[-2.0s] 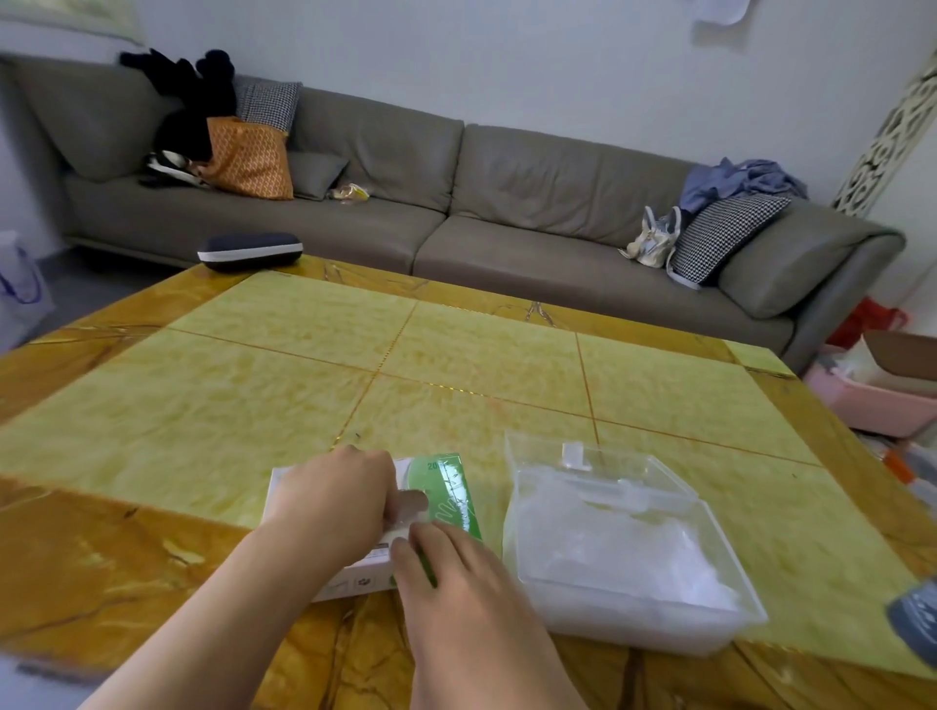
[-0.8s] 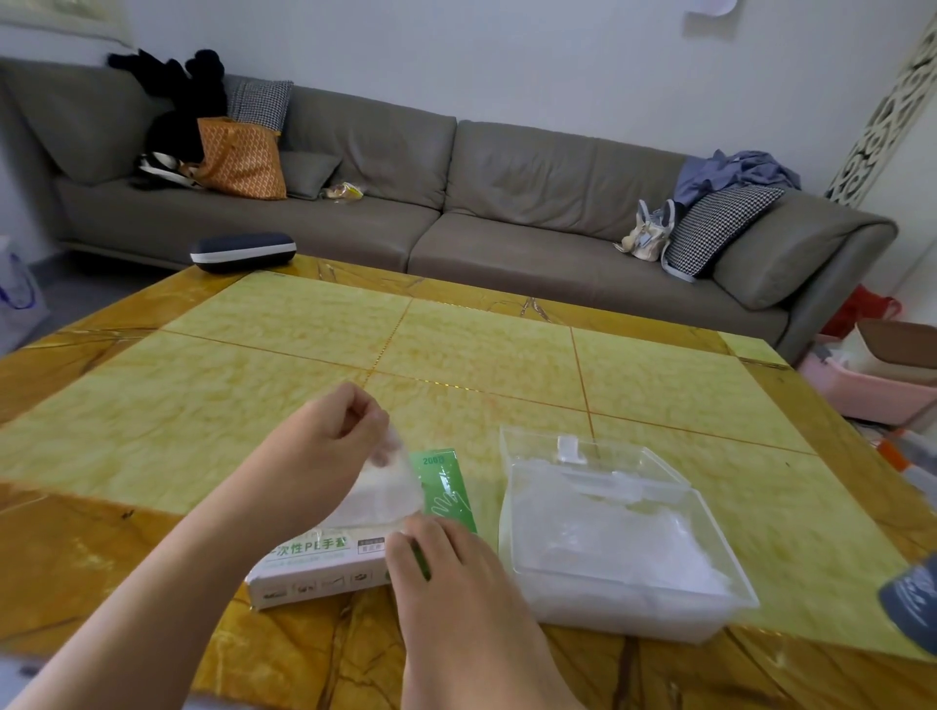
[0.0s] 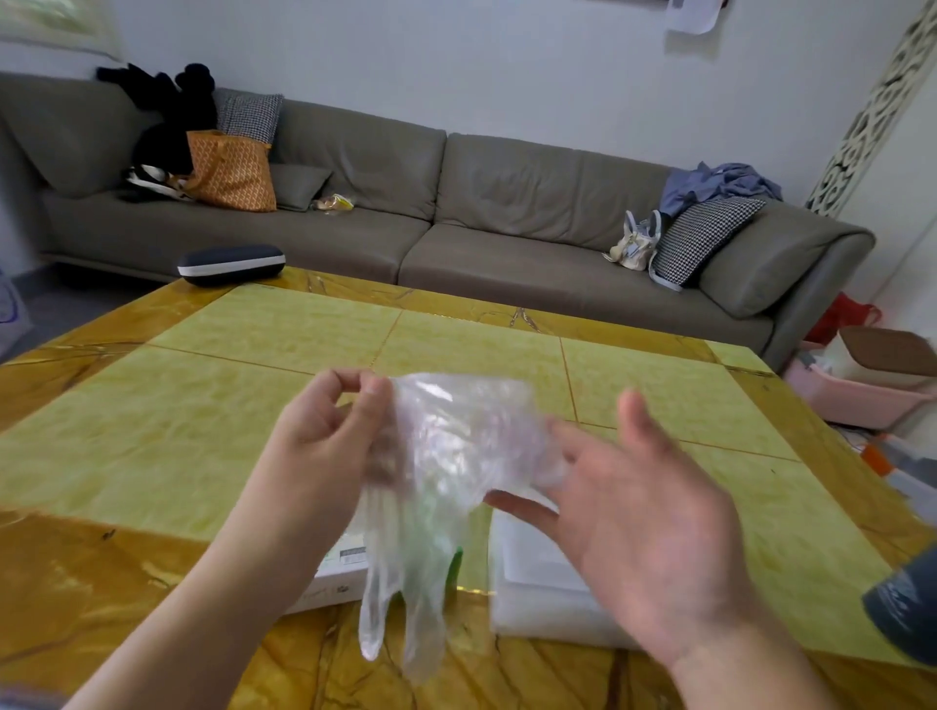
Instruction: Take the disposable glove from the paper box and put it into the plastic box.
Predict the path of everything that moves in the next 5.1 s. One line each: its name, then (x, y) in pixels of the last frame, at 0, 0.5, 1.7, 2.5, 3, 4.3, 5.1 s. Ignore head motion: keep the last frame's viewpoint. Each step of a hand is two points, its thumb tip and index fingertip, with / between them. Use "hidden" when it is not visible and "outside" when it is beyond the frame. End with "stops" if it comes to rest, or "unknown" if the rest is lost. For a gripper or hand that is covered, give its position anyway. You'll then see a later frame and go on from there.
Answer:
clear disposable plastic glove: (436, 483) (495, 583) (604, 532) (632, 545) (609, 550) (599, 566) hidden
left hand: (380, 384)/(400, 407) (483, 482)/(473, 454) (597, 425)/(618, 402) (594, 594)/(591, 536) (601, 597)/(596, 540) (555, 557)/(549, 566) (319, 494)/(349, 514)
right hand: (609, 395)/(497, 422) (534, 519)/(533, 475) (661, 464)/(661, 482) (693, 528)/(709, 530) (647, 579)/(646, 571) (617, 598)/(617, 583) (453, 575)/(415, 479)

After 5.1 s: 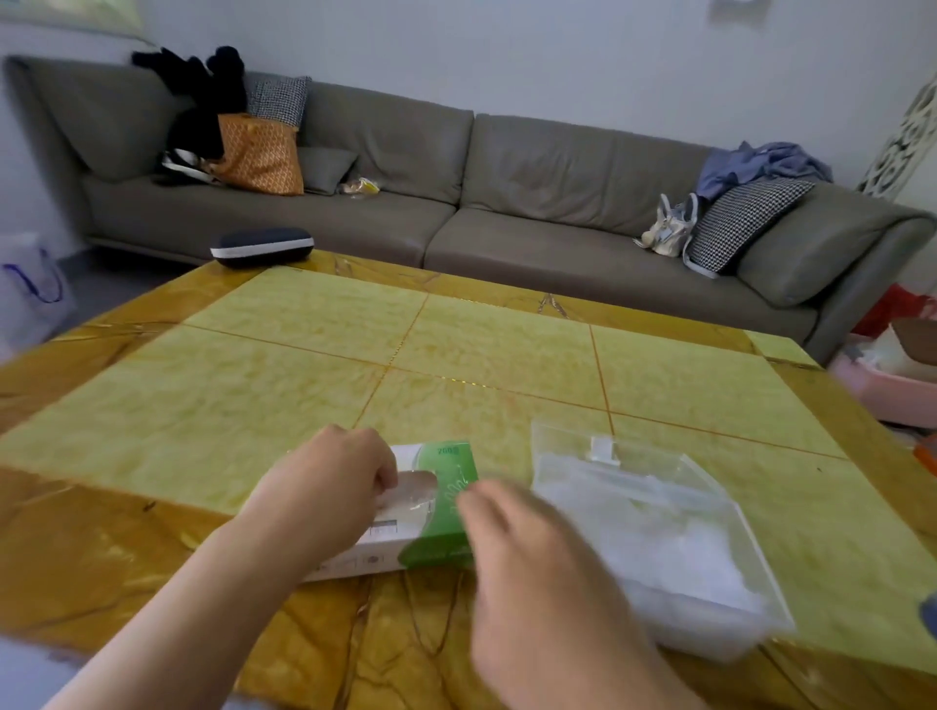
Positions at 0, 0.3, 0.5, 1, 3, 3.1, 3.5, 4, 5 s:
clear disposable plastic glove: hidden hidden hidden hidden (533, 519) (551, 491) (567, 504) (671, 501) (651, 557)
left hand: (351, 475)/(380, 496) (351, 491)/(406, 502) (355, 500)/(380, 526) (369, 483)/(364, 491) unknown
right hand: (487, 563)/(449, 464) (439, 609)/(415, 496) (439, 610)/(413, 508) (445, 612)/(416, 511) (600, 432)/(597, 442) (619, 446)/(615, 457) (630, 479)/(628, 480) (697, 494)/(696, 512) (707, 515)/(686, 494)

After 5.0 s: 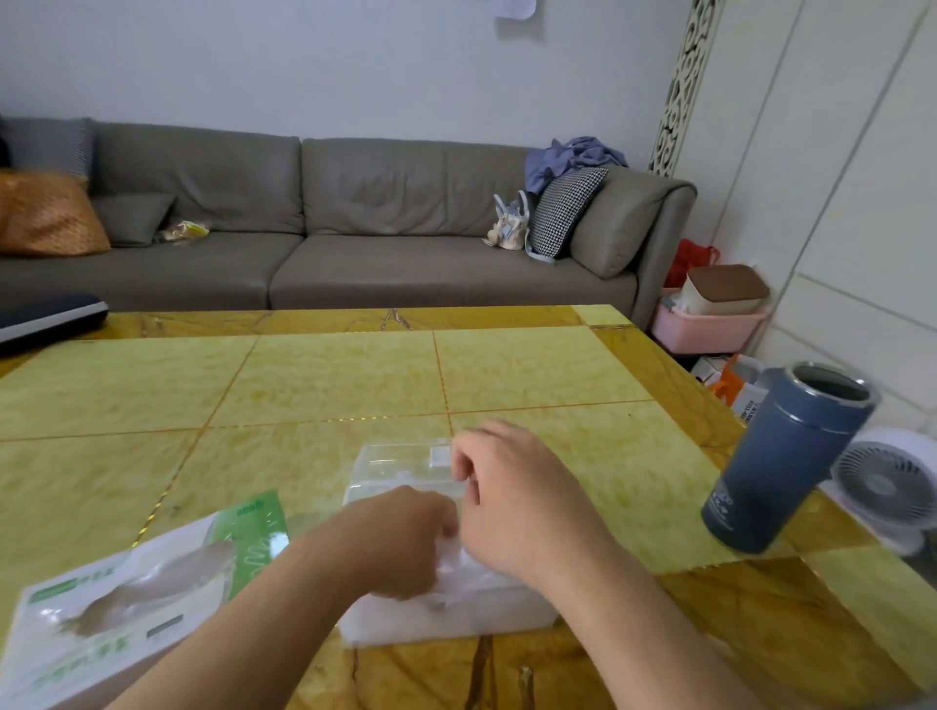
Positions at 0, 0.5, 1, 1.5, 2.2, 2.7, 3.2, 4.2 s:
clear disposable plastic glove: (455, 553) (455, 556) (452, 566) (447, 575) hidden hidden hidden hidden
clear disposable plastic glove: hidden hidden hidden hidden hidden (165, 573) (167, 574) (112, 470)
left hand: (419, 562)/(441, 548) (427, 539)/(445, 505) (439, 582)/(412, 560) (379, 580)/(411, 527) (148, 562)/(165, 539) (166, 534)/(155, 544) (168, 540)/(142, 558) (90, 479)/(113, 423)
right hand: (489, 499)/(466, 485) (516, 563)/(504, 559) (488, 591)/(498, 576) (489, 547)/(479, 541) outside/(242, 673) outside/(248, 661) outside/(243, 661) (241, 534)/(269, 422)

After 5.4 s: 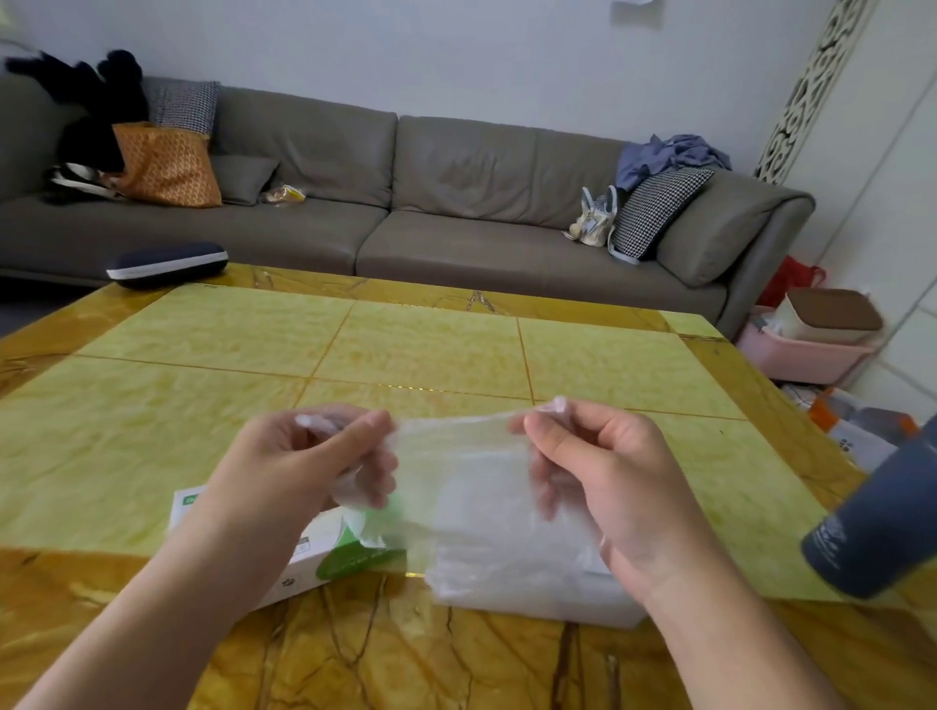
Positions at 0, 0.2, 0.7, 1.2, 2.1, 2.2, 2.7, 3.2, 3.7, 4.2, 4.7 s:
clear disposable plastic glove: (461, 490) (467, 489) (569, 511) (577, 527) (546, 545) (547, 545) (542, 540) hidden hidden hidden hidden
clear disposable plastic glove: hidden hidden hidden hidden hidden hidden hidden hidden hidden (299, 497) (275, 485)
left hand: (381, 421)/(393, 444) (339, 385)/(358, 391) (544, 504)/(550, 506) (559, 565)/(543, 515) (518, 565)/(499, 494) (513, 566)/(496, 519) (497, 531)/(494, 540) (423, 446)/(436, 451) (292, 486)/(271, 531) (287, 477)/(277, 471) (266, 432)/(268, 441)
right hand: (532, 421)/(522, 447) (569, 404)/(552, 416) (605, 455)/(613, 487) (635, 480)/(647, 482) (597, 575)/(586, 554) (595, 576)/(579, 541) (592, 545)/(570, 502) (551, 500)/(507, 457) (365, 582)/(360, 571) (355, 678)/(361, 580) (354, 679)/(360, 574)

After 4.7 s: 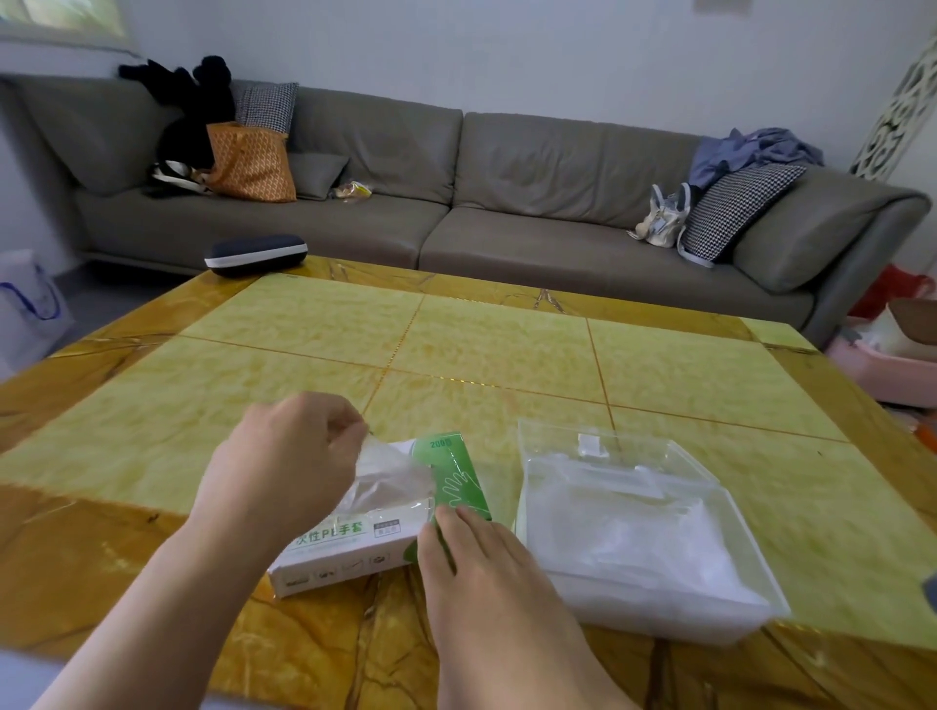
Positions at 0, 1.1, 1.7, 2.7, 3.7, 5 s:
clear disposable plastic glove: (375, 471) (378, 438) (497, 482) (459, 483) (671, 489) (643, 551)
left hand: (368, 419)/(369, 428) (377, 384)/(382, 393) (494, 443)/(471, 393) (445, 382)/(441, 421) (711, 411)/(721, 406) (612, 566)/(608, 524)
right hand: (439, 668)/(444, 566) (431, 676)/(439, 573) (533, 419)/(533, 445) (625, 560)/(626, 561) (709, 468)/(717, 494) (682, 555)/(668, 527)

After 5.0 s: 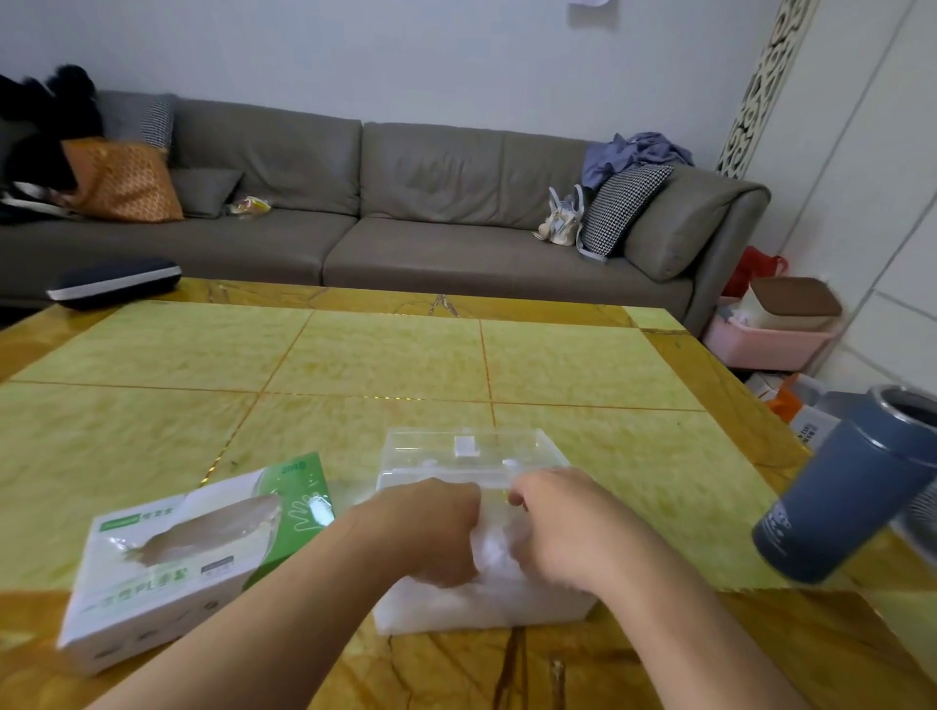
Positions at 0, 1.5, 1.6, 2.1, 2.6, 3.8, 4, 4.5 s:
clear disposable plastic glove: hidden hidden hidden hidden (211, 460) (256, 520) (252, 531) (264, 568)
left hand: (465, 565)/(468, 522) (417, 517)/(440, 494) (378, 485)/(405, 468) (236, 522)/(250, 535) (204, 444)/(180, 440) (263, 449)/(265, 458) (289, 476)/(267, 465) (299, 465)/(303, 493)
right hand: (527, 543)/(522, 517) (489, 515)/(498, 502) (494, 501)/(485, 500) (244, 678)/(229, 552) (255, 638)/(227, 540) (339, 546)/(324, 495) (319, 496)/(317, 496) (330, 497)/(333, 491)

